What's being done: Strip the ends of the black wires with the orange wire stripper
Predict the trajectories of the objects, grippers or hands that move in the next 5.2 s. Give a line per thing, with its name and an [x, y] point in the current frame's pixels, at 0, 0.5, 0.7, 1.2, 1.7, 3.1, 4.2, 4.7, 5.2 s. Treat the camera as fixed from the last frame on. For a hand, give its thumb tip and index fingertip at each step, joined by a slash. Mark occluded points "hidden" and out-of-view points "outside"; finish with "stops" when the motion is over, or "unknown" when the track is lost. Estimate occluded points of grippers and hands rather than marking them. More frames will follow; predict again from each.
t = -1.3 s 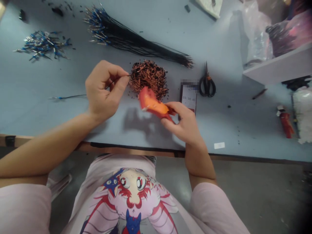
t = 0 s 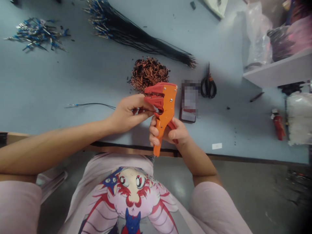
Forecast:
orange wire stripper: [166, 110] [164, 110] [165, 108] [171, 99] [168, 101] [167, 104] [186, 102] [187, 89] [165, 105]
black wire with blue connector: [110, 107] [110, 107] [110, 107] [90, 103] [92, 102] [96, 100] [112, 104] [100, 95] [99, 100]
left hand: [153, 112]/[154, 113] [153, 111]/[155, 114] [152, 111]/[155, 112] [136, 96]/[138, 98] [137, 91]/[138, 93] [139, 96]/[140, 101] [149, 116]/[143, 120] [141, 100]/[142, 102] [141, 92]/[141, 97]
right hand: [169, 137]/[153, 124] [165, 128]/[157, 126] [163, 123]/[159, 124] [177, 114]/[160, 109] [165, 117]/[158, 110] [164, 118]/[162, 125] [157, 118]/[164, 115] [169, 108]/[174, 96] [162, 122]/[154, 116]

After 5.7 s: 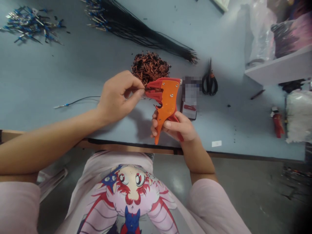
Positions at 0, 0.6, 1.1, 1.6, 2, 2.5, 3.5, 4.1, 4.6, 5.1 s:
orange wire stripper: [168, 103] [168, 104] [169, 102] [146, 120] [142, 127] [142, 127] [142, 127] [142, 127] [187, 90] [168, 101]
black wire with blue connector: [97, 97] [98, 96] [97, 95] [79, 88] [103, 91] [110, 97] [92, 81] [86, 87] [80, 94] [94, 99]
left hand: [142, 90]/[141, 95] [141, 91]/[141, 95] [141, 90]/[141, 96] [126, 68]/[125, 73] [147, 103]/[146, 104] [151, 114]/[148, 115] [142, 88]/[141, 90] [132, 73]/[133, 76] [133, 68]/[130, 64] [145, 86]/[142, 92]
right hand: [164, 123]/[154, 117] [162, 119]/[157, 120] [167, 121]/[158, 118] [150, 124]/[151, 112] [159, 115]/[158, 110] [158, 116]/[155, 118] [192, 104]/[189, 100] [147, 137]/[146, 120] [181, 113]/[175, 99] [172, 113]/[154, 111]

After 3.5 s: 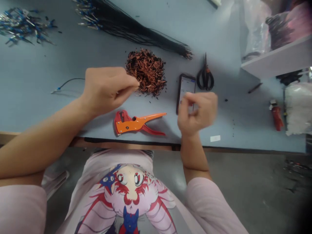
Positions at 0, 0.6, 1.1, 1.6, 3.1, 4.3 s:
orange wire stripper: [137, 124] [138, 124] [177, 83] [158, 94] [161, 97] [158, 102]
black wire with blue connector: [83, 79] [78, 85] [72, 91] [86, 96] [89, 99] [104, 103]
left hand: [135, 84]/[134, 86] [125, 70]/[125, 73] [124, 63]/[121, 60] [137, 81]/[135, 87] [141, 86]/[139, 87] [149, 105]/[153, 107]
right hand: [186, 98]/[183, 94] [144, 134]/[142, 117] [176, 107]/[170, 94] [166, 107]/[149, 107] [169, 105]/[150, 111] [167, 109]/[151, 118]

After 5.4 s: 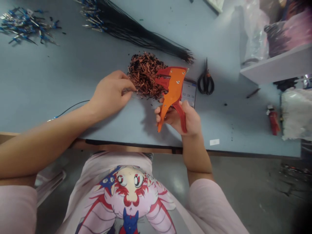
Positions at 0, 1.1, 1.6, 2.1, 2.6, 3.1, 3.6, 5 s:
orange wire stripper: [173, 94] [171, 95] [170, 93] [164, 97] [189, 90] [167, 100] [165, 103] [168, 103]
black wire with blue connector: [86, 101] [84, 87] [98, 91] [97, 88] [92, 90] [92, 89] [97, 91] [101, 93]
left hand: [130, 91]/[135, 92] [128, 91]/[130, 91] [138, 99]/[139, 100] [141, 98]/[140, 100] [138, 78]/[140, 81] [138, 77]/[139, 81] [139, 85]/[141, 86] [141, 88]/[142, 91]
right hand: [181, 97]/[162, 102] [169, 102]/[162, 99] [167, 100]/[163, 97] [159, 108]/[156, 100] [184, 106]/[173, 91] [161, 115]/[157, 107] [158, 118]/[155, 108] [163, 122]/[154, 114]

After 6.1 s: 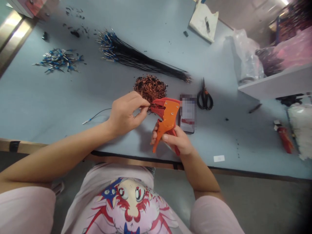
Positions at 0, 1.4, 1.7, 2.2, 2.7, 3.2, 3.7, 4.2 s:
orange wire stripper: [168, 120] [168, 122] [168, 122] [169, 121] [169, 120] [162, 121] [153, 130] [153, 130]
black wire with blue connector: [109, 109] [110, 109] [110, 109] [111, 109] [110, 107] [101, 101] [118, 109] [120, 106]
left hand: [146, 105]/[149, 109] [146, 106]/[148, 109] [147, 106]/[148, 110] [146, 109]/[148, 113] [145, 105]/[148, 110] [141, 98]/[144, 104] [154, 123]/[151, 125] [148, 120]/[145, 124]
right hand: [161, 137]/[155, 129] [163, 136]/[157, 133] [162, 134]/[158, 133] [160, 132]/[166, 140] [171, 138]/[158, 129] [159, 131]/[161, 121] [158, 129]/[160, 122] [163, 129]/[160, 133]

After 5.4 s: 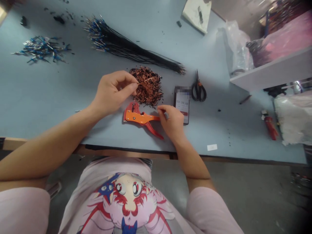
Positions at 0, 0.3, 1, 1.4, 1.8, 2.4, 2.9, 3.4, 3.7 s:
orange wire stripper: [141, 119] [142, 119] [164, 102] [163, 107] [164, 109] [167, 104] [163, 112] stops
black wire with blue connector: [122, 85] [119, 82] [116, 81] [96, 111] [97, 111] [98, 107] [111, 116] stops
left hand: [138, 86]/[137, 88] [141, 81]/[135, 83] [133, 76]/[132, 78] [142, 93]/[140, 92] [143, 95]/[142, 94] [146, 93]/[141, 94] [155, 114]/[155, 112] [151, 113]/[155, 112] [151, 113]/[155, 114]
right hand: [160, 109]/[157, 109] [146, 125]/[153, 117] [168, 112]/[155, 110] [168, 112]/[151, 116] [167, 112]/[151, 120] [168, 111]/[154, 115] [166, 120]/[149, 124] [166, 119]/[151, 126] [165, 119]/[153, 126]

